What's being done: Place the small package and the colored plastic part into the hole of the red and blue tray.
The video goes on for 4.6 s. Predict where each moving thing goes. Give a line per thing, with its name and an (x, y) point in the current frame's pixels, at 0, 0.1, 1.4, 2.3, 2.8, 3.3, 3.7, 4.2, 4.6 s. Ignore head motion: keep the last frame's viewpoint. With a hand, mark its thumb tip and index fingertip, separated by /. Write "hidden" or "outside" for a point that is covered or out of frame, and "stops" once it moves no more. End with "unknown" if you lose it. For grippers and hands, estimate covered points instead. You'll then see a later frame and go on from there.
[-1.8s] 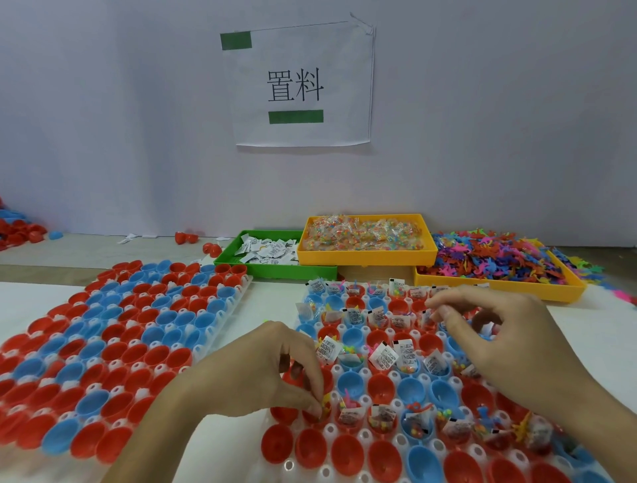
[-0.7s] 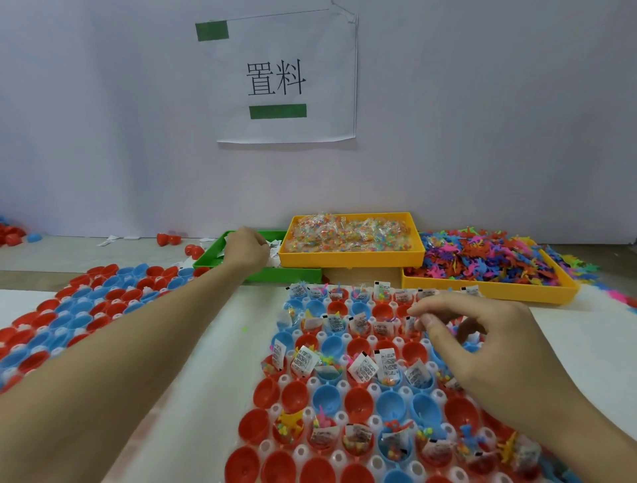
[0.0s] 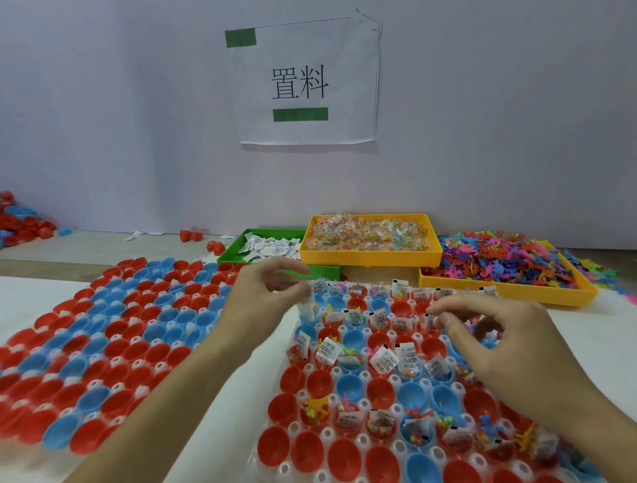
small white printed packet: (307, 307) (310, 323) (321, 406) stops
left hand: (310, 284)/(311, 273) (314, 315)/(320, 304) (325, 394)/(332, 394) (287, 266)/(295, 279) (281, 280)/(308, 298) (277, 280)/(302, 292) (281, 286)/(298, 288) (287, 281)/(296, 280) (359, 299)/(355, 270)
right hand: (439, 322)/(424, 318) (439, 322)/(424, 319) (442, 319)/(426, 313) (527, 289)/(511, 290) (527, 299)/(520, 331) (469, 261)/(474, 272) (449, 268)/(458, 260) (458, 250)/(461, 232) (364, 272)/(367, 243)

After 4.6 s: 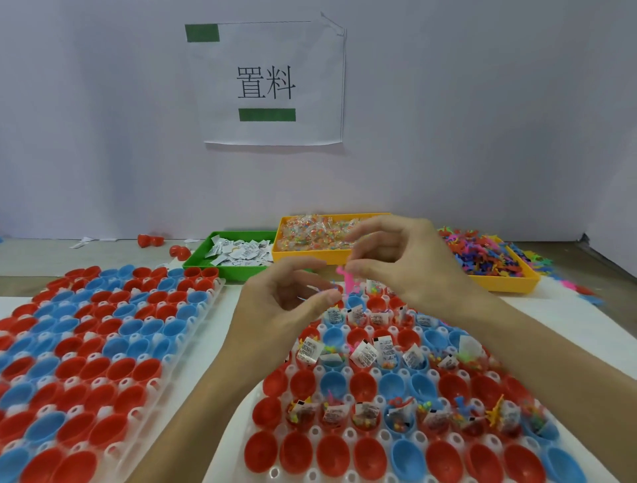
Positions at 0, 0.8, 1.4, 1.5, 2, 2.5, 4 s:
pink plastic toy part: (347, 279) (283, 377) (274, 401) (274, 402) (267, 404) stops
left hand: (339, 296)/(332, 269) (285, 372)/(290, 370) (273, 405)/(273, 391) (276, 409)/(272, 384) (318, 240)/(326, 243) (337, 239)/(342, 235) (266, 405)/(285, 405)
right hand: (341, 270)/(343, 242) (438, 269)/(430, 257) (448, 270)/(434, 260) (449, 271)/(435, 260) (447, 273)/(436, 263) (449, 272)/(437, 264) (443, 280)/(430, 270)

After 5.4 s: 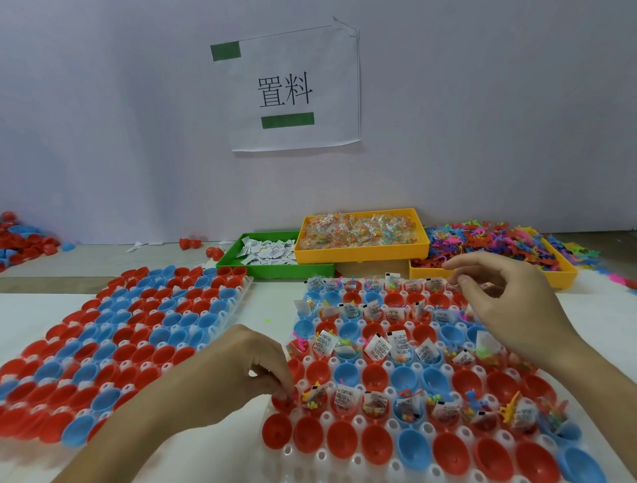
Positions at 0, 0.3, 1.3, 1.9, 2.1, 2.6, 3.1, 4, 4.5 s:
small white printed packet: hidden hidden (276, 236) (282, 343) (274, 382) (280, 396) stops
left hand: (286, 390)/(306, 394) (290, 312)/(300, 311) (274, 237)/(273, 238) (281, 345)/(286, 338) (275, 387)/(273, 370) (283, 392)/(290, 390) (293, 394)/(296, 386) (266, 318)/(275, 320) (269, 330)/(288, 324)
right hand: (457, 275)/(441, 266) (458, 276)/(441, 265) (467, 271)/(451, 263) (460, 276)/(443, 265) (458, 277)/(440, 268) (458, 278)/(440, 269) (458, 278)/(440, 268) (550, 334)/(534, 335) (598, 378)/(582, 365)

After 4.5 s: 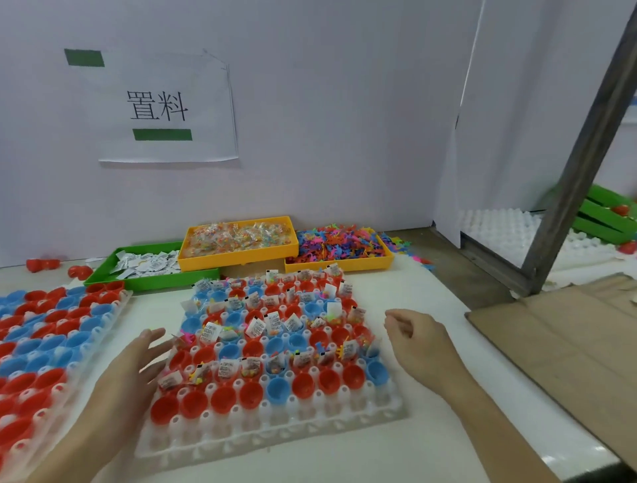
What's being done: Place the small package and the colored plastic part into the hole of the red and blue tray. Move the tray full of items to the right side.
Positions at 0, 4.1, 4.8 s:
brown cardboard sheet: (572, 354) (493, 387) (469, 399)
right hand: (388, 316)/(385, 312) (367, 354)/(374, 317) (429, 331)/(425, 306)

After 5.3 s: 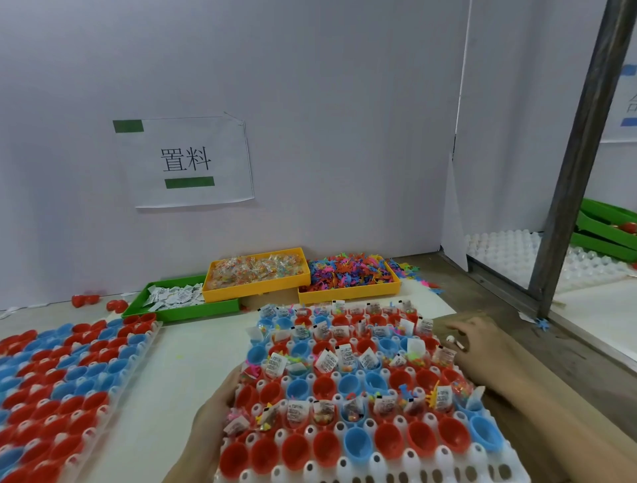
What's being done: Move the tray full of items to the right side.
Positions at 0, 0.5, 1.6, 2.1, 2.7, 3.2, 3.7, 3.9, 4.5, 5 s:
white tray of red and blue cups filled with items: hidden (386, 382) (404, 383) (428, 386) (438, 389) (438, 389) (438, 389) (477, 393) (547, 392) (562, 391)
brown cardboard sheet: (523, 423) (523, 423) (523, 423) (523, 423) (523, 423) (523, 423) (523, 423) (499, 416) (550, 418) (559, 428)
right hand: (442, 341)/(446, 322) (433, 290)/(432, 289) (342, 275)/(352, 291) (490, 317)/(486, 315) (489, 312)/(476, 316) (495, 340)/(500, 320) (512, 342)/(518, 328) (538, 347)/(543, 332) (596, 345)/(597, 336) (545, 282)/(536, 272)

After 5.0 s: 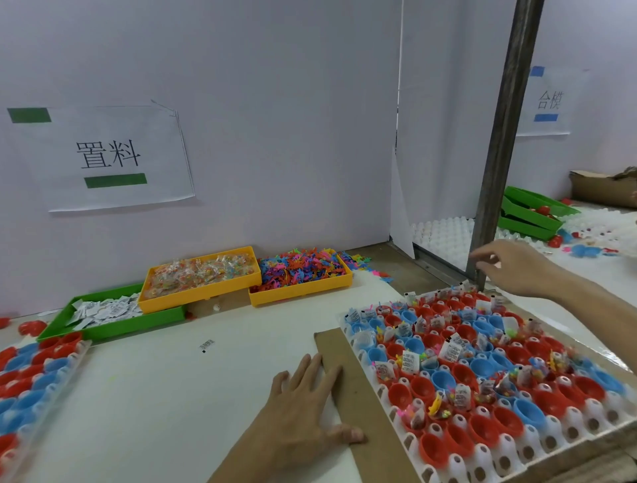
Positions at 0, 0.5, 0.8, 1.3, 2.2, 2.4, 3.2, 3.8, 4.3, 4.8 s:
white tray of red and blue cups filled with items: (485, 367) (485, 367) (485, 367) (485, 367) (485, 367) (485, 367) (545, 399) (550, 394) (554, 399) (560, 394)
left hand: (367, 434)/(338, 357) (400, 417)/(356, 356) (386, 437)/(361, 362) (400, 433)/(373, 358) (406, 440)/(378, 368) (406, 440)/(378, 366) (405, 439)/(375, 371) (404, 438)/(376, 367) (405, 437)/(376, 365) (405, 439)/(377, 370)
right hand: (478, 263)/(470, 255) (338, 284)/(330, 275) (339, 303)/(331, 293) (349, 349)/(350, 343) (358, 339)/(356, 324) (355, 343)/(354, 323) (356, 345)/(362, 329) (359, 345)/(367, 333) (362, 349)/(371, 337) (370, 340)/(381, 330)

